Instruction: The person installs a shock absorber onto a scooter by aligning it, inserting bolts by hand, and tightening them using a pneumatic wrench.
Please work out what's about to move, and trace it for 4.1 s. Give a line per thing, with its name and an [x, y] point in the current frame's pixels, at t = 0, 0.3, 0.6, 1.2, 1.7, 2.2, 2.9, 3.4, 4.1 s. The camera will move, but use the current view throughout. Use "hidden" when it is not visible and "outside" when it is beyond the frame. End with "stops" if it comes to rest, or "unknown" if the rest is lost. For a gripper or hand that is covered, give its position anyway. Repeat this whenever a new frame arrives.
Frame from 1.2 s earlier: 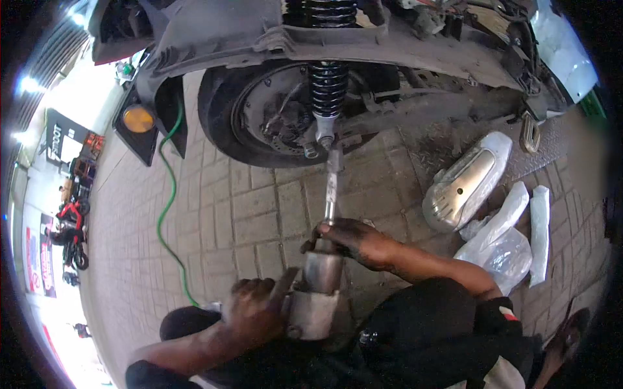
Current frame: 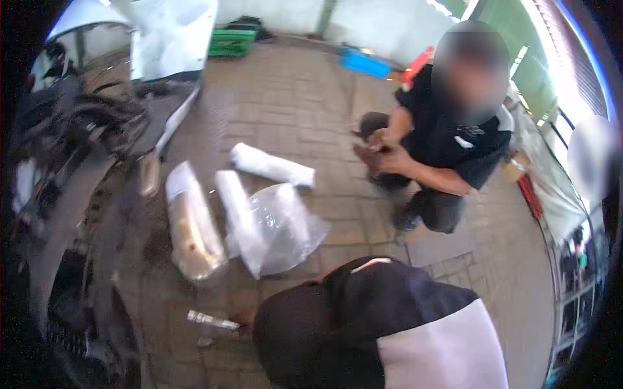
chrome socket extension bar: [219, 370] [234, 368] [227, 379] outside outside outside hidden hidden hidden

